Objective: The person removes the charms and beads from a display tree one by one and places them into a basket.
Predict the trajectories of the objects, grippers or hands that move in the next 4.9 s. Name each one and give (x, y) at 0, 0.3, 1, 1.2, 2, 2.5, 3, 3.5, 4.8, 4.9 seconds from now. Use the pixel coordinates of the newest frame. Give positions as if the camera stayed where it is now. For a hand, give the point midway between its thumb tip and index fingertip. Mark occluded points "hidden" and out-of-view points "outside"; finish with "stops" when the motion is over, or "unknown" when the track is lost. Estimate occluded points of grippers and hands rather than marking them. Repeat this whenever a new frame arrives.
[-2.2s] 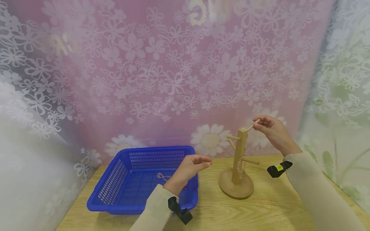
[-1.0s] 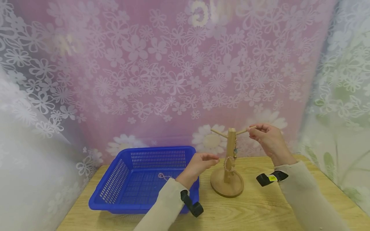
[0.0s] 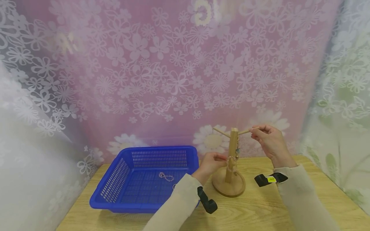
pink bead bracelet: (231, 165) (231, 165) (228, 164) (228, 164) (228, 164) (231, 164) (231, 164) (220, 163) (182, 163) (182, 163)
left hand: (231, 161) (232, 162) (230, 158) (230, 157) (232, 156) (235, 157) (234, 157) (222, 155) (184, 157) (183, 157)

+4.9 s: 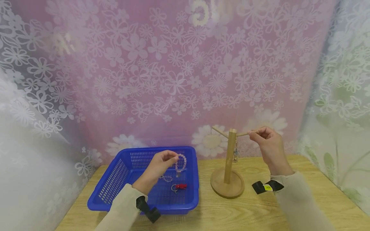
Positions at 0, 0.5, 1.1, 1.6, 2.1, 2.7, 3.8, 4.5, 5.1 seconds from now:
pink bead bracelet: (181, 163) (172, 163) (164, 163) (162, 165) (159, 166) (159, 167) (156, 184) stops
left hand: (182, 157) (173, 158) (166, 158) (163, 159) (161, 160) (162, 161) (165, 162) (182, 159) (199, 159)
right hand: (253, 133) (255, 134) (255, 135) (250, 135) (245, 135) (243, 136) (253, 144) (253, 148) (253, 149)

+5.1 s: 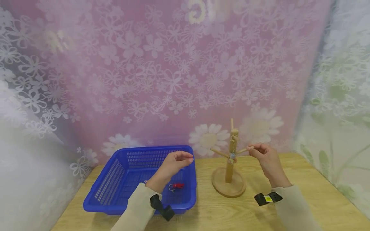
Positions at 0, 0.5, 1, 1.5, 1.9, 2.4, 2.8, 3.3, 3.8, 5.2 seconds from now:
doll charm keychain with gold ring: (232, 156) (232, 156) (232, 156) (232, 156) (230, 157) (231, 157) (235, 156) (236, 156) (236, 155) (233, 147)
left hand: (196, 159) (216, 164) (228, 164) (232, 164) (232, 164) (233, 163) (234, 163) (236, 162) (235, 162) (231, 155)

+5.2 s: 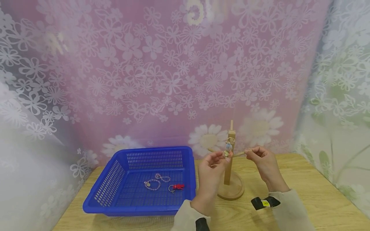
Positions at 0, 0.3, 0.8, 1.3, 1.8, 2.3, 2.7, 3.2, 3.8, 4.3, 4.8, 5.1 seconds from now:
doll charm keychain with gold ring: (228, 147) (226, 145) (222, 143) (215, 142) (212, 142) (197, 145) (183, 149) (171, 153) (159, 155) (158, 158) (156, 161) (154, 160)
left hand: (230, 155) (229, 154) (224, 152) (217, 150) (213, 150) (200, 152) (186, 155) (172, 158) (160, 160) (157, 162) (153, 164) (152, 162)

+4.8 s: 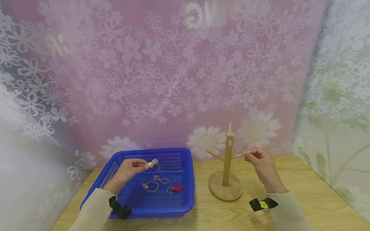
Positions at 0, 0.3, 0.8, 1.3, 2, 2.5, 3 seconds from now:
doll charm keychain with gold ring: (154, 162) (152, 162) (152, 160) (157, 165) (151, 172) (148, 181) (148, 181)

